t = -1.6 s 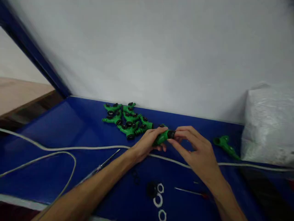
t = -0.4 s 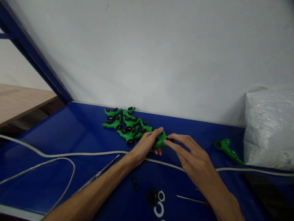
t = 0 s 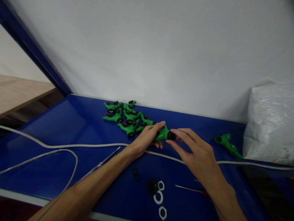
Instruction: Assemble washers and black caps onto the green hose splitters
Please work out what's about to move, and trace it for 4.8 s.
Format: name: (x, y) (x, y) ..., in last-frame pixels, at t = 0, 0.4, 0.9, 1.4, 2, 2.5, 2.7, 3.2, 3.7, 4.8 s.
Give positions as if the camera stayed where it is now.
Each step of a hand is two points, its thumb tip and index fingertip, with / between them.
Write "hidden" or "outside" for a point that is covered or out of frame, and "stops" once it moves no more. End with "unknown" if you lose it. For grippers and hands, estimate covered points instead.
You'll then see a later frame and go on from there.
left hand: (166, 121)/(165, 135) (166, 122)/(166, 138) (167, 123)/(166, 137) (167, 123)/(165, 136) (167, 123)/(166, 136) (167, 123)/(166, 137) (167, 123)/(166, 136) (167, 123)/(165, 137) (167, 124)/(167, 136) (168, 123)/(168, 129)
right hand: (170, 140)/(170, 132) (169, 142)/(170, 132) (170, 141)/(173, 134) (175, 140)/(170, 133) (181, 136)/(175, 132) (175, 140)/(170, 132) (177, 137)/(174, 134) (171, 142)/(169, 134) (170, 144)/(168, 135) (169, 137)/(176, 139)

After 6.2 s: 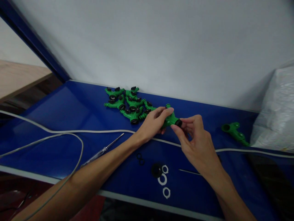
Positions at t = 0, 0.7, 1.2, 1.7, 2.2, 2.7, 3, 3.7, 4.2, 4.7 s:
left hand: (174, 108)/(173, 116) (174, 108)/(168, 121) (174, 109)/(171, 105) (172, 107)/(171, 106) (175, 110)/(169, 99) (174, 107)/(171, 105) (172, 107)/(168, 104) (174, 109)/(167, 100) (172, 109)/(171, 110) (172, 109)/(168, 101)
right hand: (172, 126)/(180, 123) (171, 129)/(173, 122) (172, 126)/(180, 125) (172, 127)/(179, 121) (175, 123)/(183, 126) (174, 126)/(179, 121) (173, 127)/(175, 124) (177, 121)/(181, 128) (172, 128)/(173, 121) (173, 126)/(179, 126)

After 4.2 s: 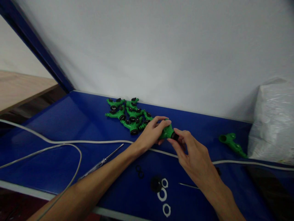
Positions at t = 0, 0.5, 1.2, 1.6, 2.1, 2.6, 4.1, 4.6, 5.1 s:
green hose splitter: (167, 131) (169, 127) (165, 138) (165, 134) (169, 130) (166, 133) (165, 133) (165, 132) (167, 130)
black threaded cap: (175, 136) (175, 135) (176, 140) (175, 138) (175, 136) (169, 128) (169, 130) stops
white washer: (167, 211) (167, 211) (167, 211) (167, 211) (167, 211) (167, 211) hidden (173, 132) (173, 131)
left hand: (171, 120)/(170, 121) (171, 121)/(166, 113) (175, 126)/(174, 141) (172, 123)/(171, 131) (170, 119)/(171, 119) (168, 120)/(178, 127) (168, 120)/(175, 125) (169, 120)/(172, 124) (172, 120)/(172, 123)
right hand: (171, 140)/(171, 132) (171, 137)/(178, 138) (170, 143)/(174, 136) (171, 141)/(170, 135) (175, 135)/(179, 140) (181, 137)/(184, 144) unknown

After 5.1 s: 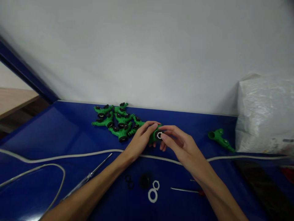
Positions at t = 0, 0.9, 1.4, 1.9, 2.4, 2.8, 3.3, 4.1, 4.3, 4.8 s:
green hose splitter: (155, 134) (156, 134) (156, 135) (155, 134) (155, 137) (155, 137) (155, 136) (156, 126) (155, 127) (161, 127)
black threaded cap: (159, 135) (159, 137) (159, 138) (158, 137) (158, 142) (158, 142) (156, 139) (159, 133) (159, 134) (169, 130)
white washer: (159, 135) (159, 137) (159, 139) (158, 138) (158, 142) (157, 141) (156, 139) (159, 133) (159, 134) hidden
left hand: (158, 124)/(161, 126) (158, 125)/(161, 126) (158, 126)/(161, 126) (156, 124)/(159, 126) (158, 128)/(161, 130) (158, 128)/(161, 130) (157, 126)/(161, 129) (157, 126)/(156, 124) (156, 121)/(155, 121) (160, 126)/(156, 123)
right hand: (161, 134)/(158, 131) (159, 136)/(158, 136) (159, 138)/(159, 139) (157, 138)/(159, 137) (155, 142)/(162, 142) (155, 143)/(162, 142) (154, 141)/(160, 141) (159, 134)/(159, 127) (159, 134)/(159, 127) (168, 129)/(167, 122)

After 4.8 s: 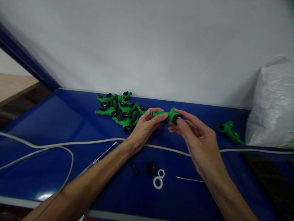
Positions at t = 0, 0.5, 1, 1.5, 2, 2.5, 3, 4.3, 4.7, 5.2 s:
green hose splitter: (169, 116) (168, 119) (169, 120) (169, 116) (163, 119) stops
black threaded cap: (177, 120) (173, 123) (173, 124) (173, 125) (168, 126) (170, 127) (171, 128) (171, 124) stops
left hand: (167, 115)/(163, 113) (168, 113)/(163, 121) (169, 115)/(162, 122) (168, 115)/(167, 109) (168, 117)/(172, 119) (170, 117)/(167, 122) (169, 117)/(169, 118) (165, 113)/(171, 115) stops
right hand: (176, 119)/(175, 111) (170, 123)/(169, 115) (170, 124)/(170, 116) (170, 125)/(170, 114) (168, 126)/(167, 120) (168, 128)/(168, 122) (168, 129)/(169, 124) (167, 125)/(166, 117) stops

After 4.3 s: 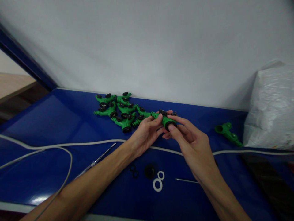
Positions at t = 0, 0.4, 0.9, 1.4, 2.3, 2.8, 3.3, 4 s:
left hand: (165, 114)/(171, 116) (165, 115)/(170, 115) (164, 116)/(171, 114) (167, 115)/(165, 119) (170, 118)/(170, 122) (171, 118)/(168, 123) (175, 121)/(170, 124) (170, 118)/(172, 120)
right hand: (168, 126)/(167, 118) (168, 126)/(167, 119) (168, 126)/(167, 119) (168, 128)/(171, 115) (172, 126)/(166, 119) (174, 126)/(166, 119) (175, 129)/(167, 120) (171, 125)/(166, 120)

